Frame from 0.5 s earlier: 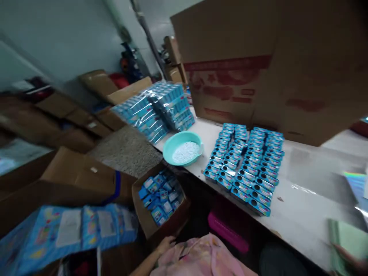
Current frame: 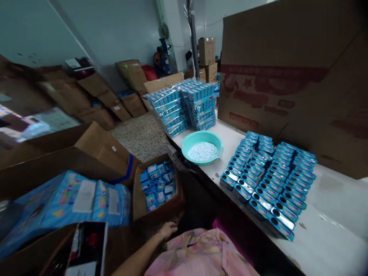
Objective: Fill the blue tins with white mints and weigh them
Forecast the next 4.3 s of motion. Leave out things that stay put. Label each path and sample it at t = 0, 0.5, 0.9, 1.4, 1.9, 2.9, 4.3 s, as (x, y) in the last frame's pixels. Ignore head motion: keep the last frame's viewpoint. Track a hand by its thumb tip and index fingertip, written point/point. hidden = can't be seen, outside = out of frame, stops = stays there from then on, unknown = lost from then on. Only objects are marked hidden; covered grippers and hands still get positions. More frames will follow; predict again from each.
pale green digital scale: hidden hidden (205, 155) (200, 151) (207, 147) stops
turquoise basin of white mints: (202, 148) (202, 148) (192, 148) (182, 136) stops
blue mint tin: hidden hidden hidden hidden (226, 178) (226, 178) (212, 156)
left hand: (178, 228)/(177, 225) (180, 150)/(180, 151) (178, 150)/(180, 149) (172, 152)/(174, 153) (164, 153)/(166, 153) (183, 140)/(184, 140) (182, 136)/(183, 136)

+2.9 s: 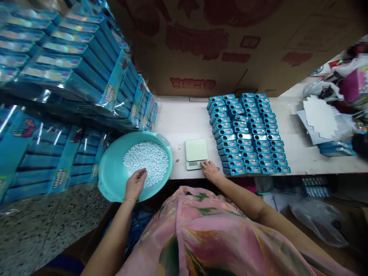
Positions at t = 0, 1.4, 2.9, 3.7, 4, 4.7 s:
blue mint tin: (237, 171) (215, 166) (200, 149) (200, 149) (198, 149) (195, 156)
handful of white mints: hidden (144, 172) (178, 186) (165, 174) (171, 170) (186, 160)
left hand: (148, 173)/(147, 169) (140, 169)/(142, 168) (179, 178)/(183, 172) (166, 167)/(167, 167) unknown
right hand: (205, 169)/(203, 169) (222, 170)/(219, 167) (183, 183)/(180, 182) (206, 157)/(205, 148) (202, 152)/(201, 145) (203, 158)/(198, 150)

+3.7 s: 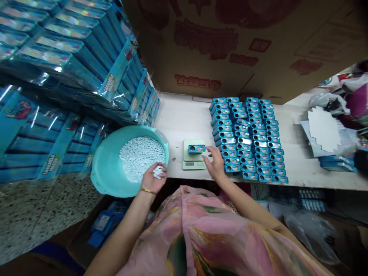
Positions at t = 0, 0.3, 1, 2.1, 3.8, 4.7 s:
blue mint tin: (197, 149) (195, 149) (191, 156) (195, 151) stops
handful of white mints: (158, 172) (166, 168) (181, 160) hidden hidden hidden
right hand: (202, 158)/(202, 149) (199, 153)/(199, 145) (198, 159)/(195, 150) (176, 189)/(174, 188) (174, 191)/(173, 191) (171, 193)/(168, 191)

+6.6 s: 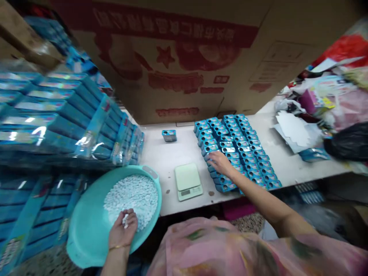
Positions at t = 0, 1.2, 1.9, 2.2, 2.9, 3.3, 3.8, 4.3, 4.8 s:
blue mint tin: (228, 186) (188, 184) (191, 181) (191, 181) (189, 182) (191, 181) (191, 181) (165, 194) (170, 195)
handful of white mints: (125, 220) (139, 222) hidden hidden (165, 209) (129, 227) (142, 213) (154, 201) (161, 200)
left hand: (129, 213)/(125, 213) (134, 216)/(135, 212) (154, 222)/(159, 213) (162, 223)/(166, 213) (159, 204)/(163, 200) (126, 222)/(127, 218) (151, 199)/(146, 200) (148, 194)/(152, 194) (155, 192)/(160, 194)
right hand: (208, 162)/(204, 159) (192, 186)/(186, 181) (160, 232)/(159, 231) (165, 233)/(165, 235) (193, 179)/(188, 177) (197, 188)/(192, 173) (197, 187)/(191, 174) (174, 201)/(168, 190) (178, 200)/(171, 191)

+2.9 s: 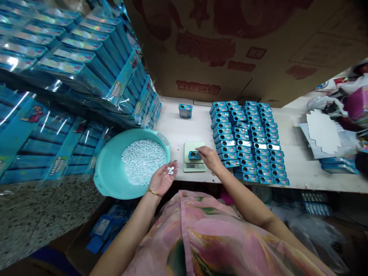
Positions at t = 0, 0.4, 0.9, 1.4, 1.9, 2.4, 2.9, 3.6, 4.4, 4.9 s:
blue mint tin: (195, 155) (197, 155) (197, 155) (173, 158) (177, 159) (182, 158) (191, 155) (197, 153) (196, 147) (185, 117)
handful of white mints: (170, 170) (138, 177) (150, 169) (162, 162) (168, 163) (171, 163) (175, 161) (143, 171) (140, 172) (139, 176)
left hand: (166, 166)/(169, 162) (136, 172)/(138, 170) (158, 162)/(154, 162) (157, 155)/(161, 156) (163, 155)/(168, 157) (169, 154)/(172, 155) (176, 156)/(176, 155) (143, 169)/(142, 164) (139, 169)/(138, 164) (138, 175)/(137, 168)
right hand: (200, 153)/(195, 149) (202, 162)/(199, 147) (202, 162)/(199, 148) (180, 164)/(176, 154) (183, 165)/(178, 156) (188, 164)/(183, 154) (196, 159)/(193, 150) (217, 148)/(218, 139) (199, 150)/(197, 143) (194, 120)/(190, 113)

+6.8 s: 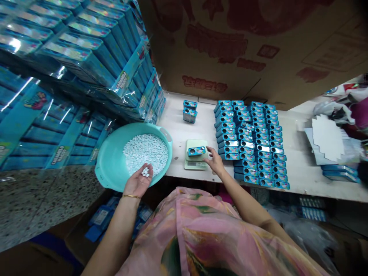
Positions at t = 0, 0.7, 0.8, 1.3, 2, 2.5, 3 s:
blue mint tin: (197, 151) (175, 150) (170, 150) (161, 147) (199, 150) stops
handful of white mints: (145, 172) (166, 155) (164, 155) (154, 154) (150, 163) stops
left hand: (144, 168)/(145, 164) (162, 149)/(168, 146) (159, 149)/(164, 146) (154, 149)/(155, 147) (150, 159)/(151, 155) (150, 161)/(152, 155) (153, 161)/(155, 155)
right hand: (203, 158)/(206, 147) (179, 156)/(169, 150) (172, 156)/(162, 151) (170, 150)/(164, 142) (204, 154)/(206, 143) (221, 147)/(219, 144) (208, 153)/(210, 143)

